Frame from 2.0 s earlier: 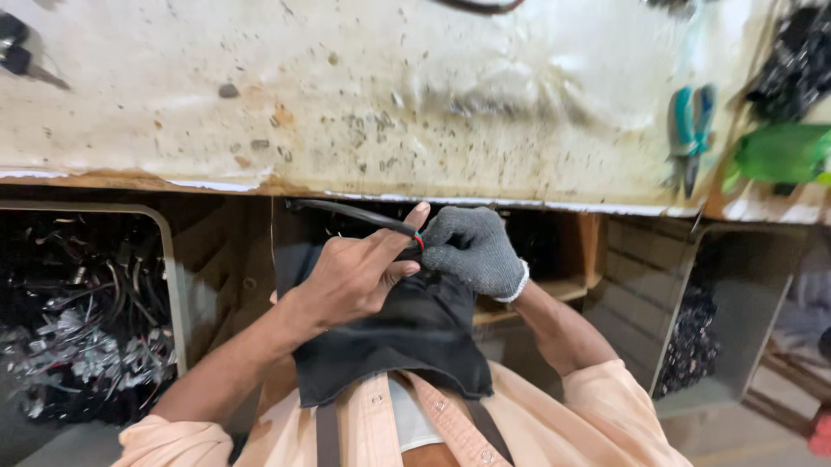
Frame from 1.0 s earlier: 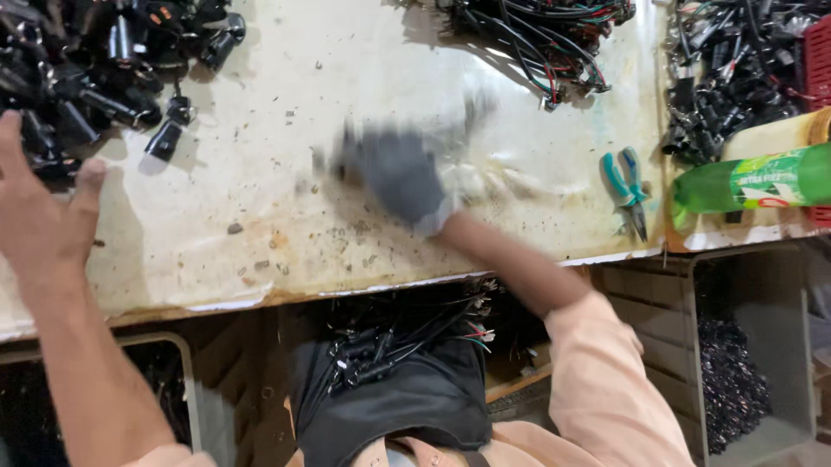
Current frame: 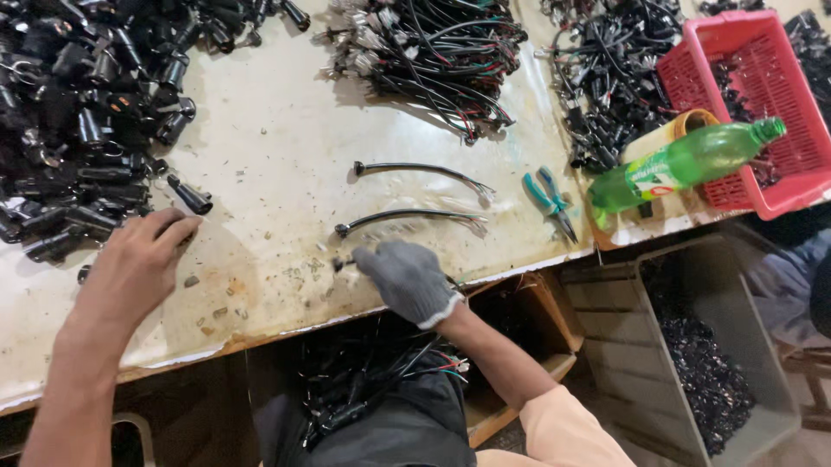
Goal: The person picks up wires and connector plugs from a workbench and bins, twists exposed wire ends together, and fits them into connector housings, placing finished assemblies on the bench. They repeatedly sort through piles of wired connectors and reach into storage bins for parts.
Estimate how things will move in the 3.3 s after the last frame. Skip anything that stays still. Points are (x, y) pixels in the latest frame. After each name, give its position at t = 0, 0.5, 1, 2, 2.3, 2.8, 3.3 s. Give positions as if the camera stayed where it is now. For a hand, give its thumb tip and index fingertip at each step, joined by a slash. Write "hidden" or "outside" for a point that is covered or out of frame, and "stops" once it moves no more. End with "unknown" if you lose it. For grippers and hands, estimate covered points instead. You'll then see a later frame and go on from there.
black cable with round plug: (351, 262) (357, 248) (351, 228) (429, 248) (427, 251) hidden hidden
black cylindrical switch housing: (169, 224) (347, 340) (193, 251) (266, 230) (264, 230) (339, 364) (321, 347)
left hand: (181, 254)/(193, 225) (339, 340)/(350, 334) (232, 262)/(206, 252) (285, 237)/(267, 206) (282, 238)/(264, 213) (349, 371)/(343, 345) (341, 346)/(332, 323)
right hand: (371, 268)/(362, 254) (371, 260)/(360, 243) (369, 215)/(363, 204) (340, 225)/(336, 202) (338, 224)/(338, 205) (357, 364)/(361, 369) (350, 367)/(348, 356)

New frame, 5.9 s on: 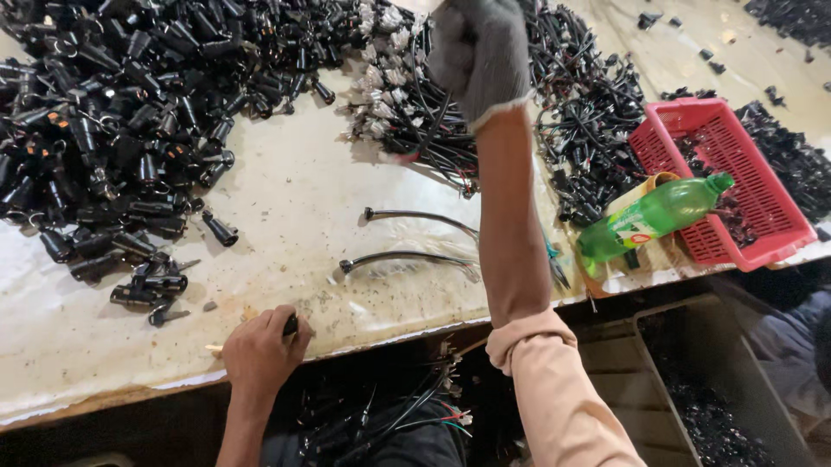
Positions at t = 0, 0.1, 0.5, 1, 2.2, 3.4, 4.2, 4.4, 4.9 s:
black cable with round plug: (406, 254) (406, 254) (406, 254) (406, 254) (406, 254) (419, 250) (433, 315) (361, 351) hidden
black cable with round plug: (439, 117) (428, 192) (383, 278) (351, 373) hidden hidden hidden hidden hidden
black cylindrical switch housing: (288, 326) (290, 325) (293, 323) (314, 391) (353, 409) hidden hidden hidden hidden
black cylindrical switch housing: (219, 230) (219, 230) (219, 230) (219, 230) (219, 230) (219, 230) (312, 320) (328, 364) (348, 417)
left hand: (301, 316)/(291, 317) (302, 316)/(291, 316) (305, 315)/(293, 313) (327, 393)/(316, 368) (364, 412)/(361, 386) (301, 400)/(312, 385) (315, 329)/(309, 308) (345, 376)/(345, 347) (367, 433)/(361, 402)
right hand: (448, 19)/(441, 45) (395, 127)/(385, 123) (378, 284)/(372, 284) (360, 378)/(359, 383) (375, 413)/(382, 400) (357, 271)/(351, 251) (371, 314)/(371, 308) (366, 363)/(369, 357) (376, 414)/(392, 417)

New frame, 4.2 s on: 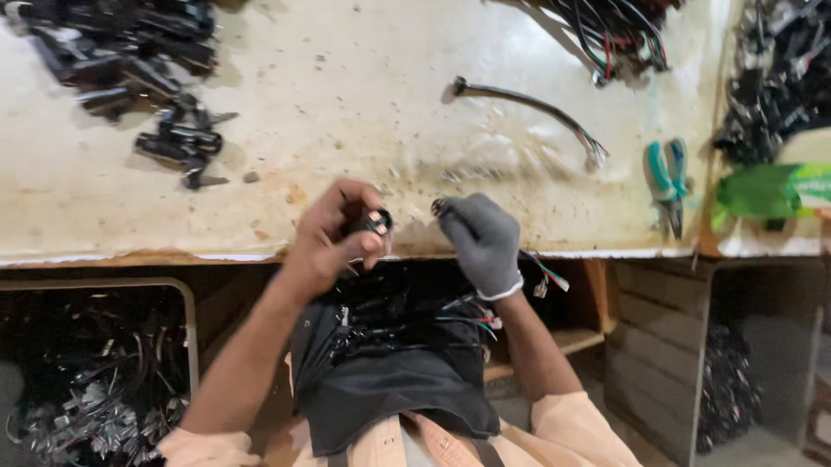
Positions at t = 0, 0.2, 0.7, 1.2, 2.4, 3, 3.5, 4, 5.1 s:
black cable with round plug: (532, 102) (532, 102) (532, 102) (540, 111) (509, 276) hidden hidden hidden hidden
black cable with round plug: (519, 252) (424, 275) hidden hidden hidden hidden hidden hidden hidden
black cylindrical switch housing: (373, 223) (382, 268) (396, 325) hidden hidden hidden hidden hidden hidden
black cylindrical switch housing: (195, 137) (195, 137) (195, 137) (182, 112) (378, 308) hidden hidden hidden hidden
bunch of wired switch assemblies: (396, 324) (396, 324) (396, 324) (396, 324) (396, 324) (396, 324) (387, 318) (420, 310) (385, 294)
left hand: (374, 234)/(368, 201) (398, 281)/(402, 249) (411, 342)/(411, 311) (190, 157)/(214, 117) (397, 325)/(394, 289) (311, 247)/(285, 208) (358, 353)/(351, 305) (424, 339)/(435, 252) (429, 273)/(438, 226)
right hand: (440, 220)/(440, 213) (425, 280)/(429, 273) (423, 324)/(437, 327) (437, 105)/(441, 92) (411, 319)/(421, 312) (406, 355)/(399, 331) (431, 345)/(425, 296) (428, 332)/(454, 310) (441, 261)/(443, 252)

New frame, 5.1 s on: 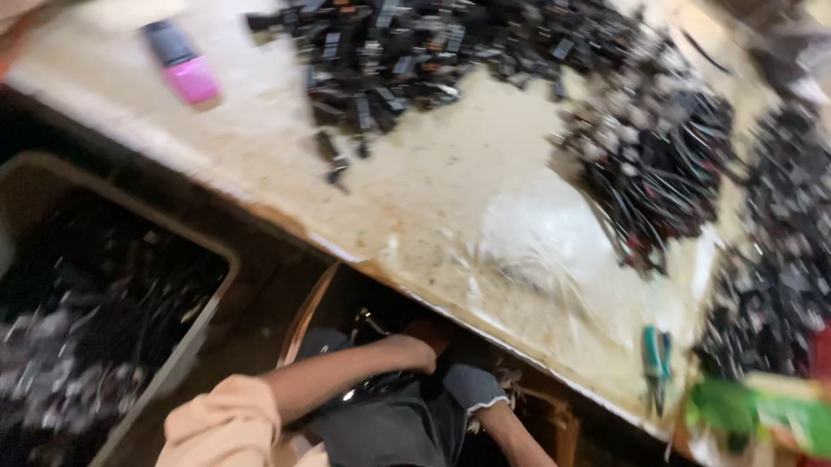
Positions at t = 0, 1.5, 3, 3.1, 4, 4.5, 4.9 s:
bunch of wired switch assemblies: (383, 370) outside hidden hidden hidden hidden hidden
left hand: (431, 368)/(455, 331) outside outside outside (465, 419)/(473, 408) (475, 413)/(493, 421) (390, 251)/(398, 240)
right hand: (445, 363)/(448, 356) (450, 279)/(457, 265) (444, 293)/(448, 286) (447, 294)/(452, 285) (397, 450)/(399, 456) (507, 438)/(512, 440) (467, 458)/(467, 453)

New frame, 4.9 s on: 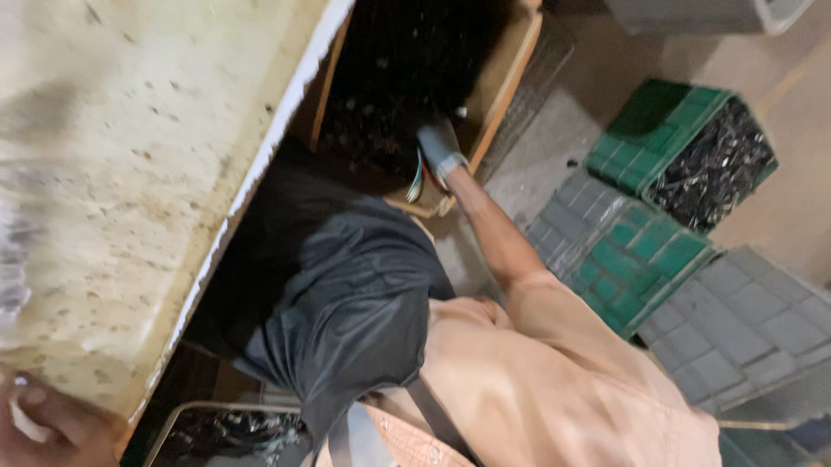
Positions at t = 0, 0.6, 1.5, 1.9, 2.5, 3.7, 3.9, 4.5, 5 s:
left hand: (47, 388)/(21, 374) (47, 363)/(25, 349) (35, 378)/(26, 361) (35, 384)/(25, 371) (45, 384)/(32, 372) (35, 386)/(19, 374) (33, 384)/(18, 376) (44, 385)/(21, 371) (40, 383)/(20, 372)
right hand: (405, 119)/(402, 109) (408, 54)/(423, 38) (365, 110)/(360, 96) (319, 42)/(309, 18) (361, 109)/(345, 85) (394, 109)/(381, 90) (403, 94)/(399, 74) (330, 5)/(334, 6) (417, 28)/(413, 13)

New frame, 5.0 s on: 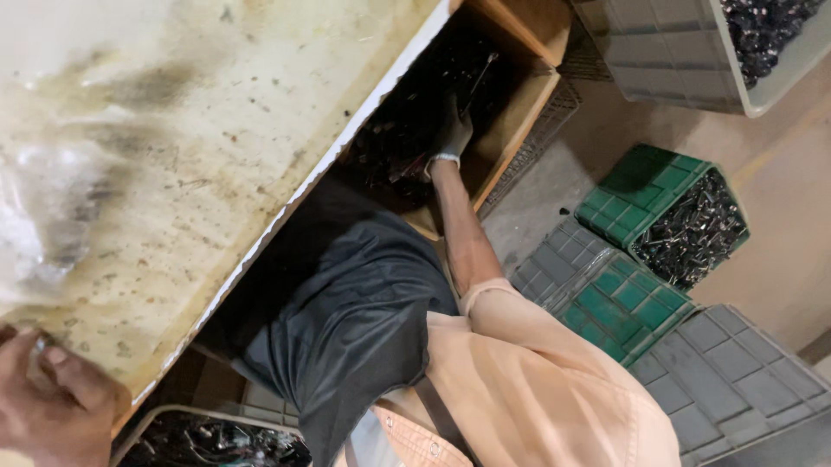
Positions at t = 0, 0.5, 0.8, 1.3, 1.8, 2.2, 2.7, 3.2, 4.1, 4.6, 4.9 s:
bundle of black cables with plugs: (454, 119) (455, 79) (450, 85) (473, 109) (416, 152) (455, 100) (297, 208) outside outside stops
left hand: (50, 356)/(32, 342) (49, 361)/(34, 346) (48, 356)/(35, 341) (62, 361)/(44, 345) (58, 326)/(29, 308) (58, 324)/(12, 307) (254, 342)/(199, 266) outside (406, 196)/(398, 161) (492, 65)/(427, 1) (504, 47)/outside
right hand: (454, 71)/(452, 58) (437, 42)/(452, 26) (437, 47)/(443, 29) (465, 65)/(468, 50) (409, 115)/(404, 105) (439, 88)/(438, 85) (289, 241)/(277, 237) outside (452, 103)/(495, 91) (439, 68)/(475, 74) (450, 62)/(452, 54)

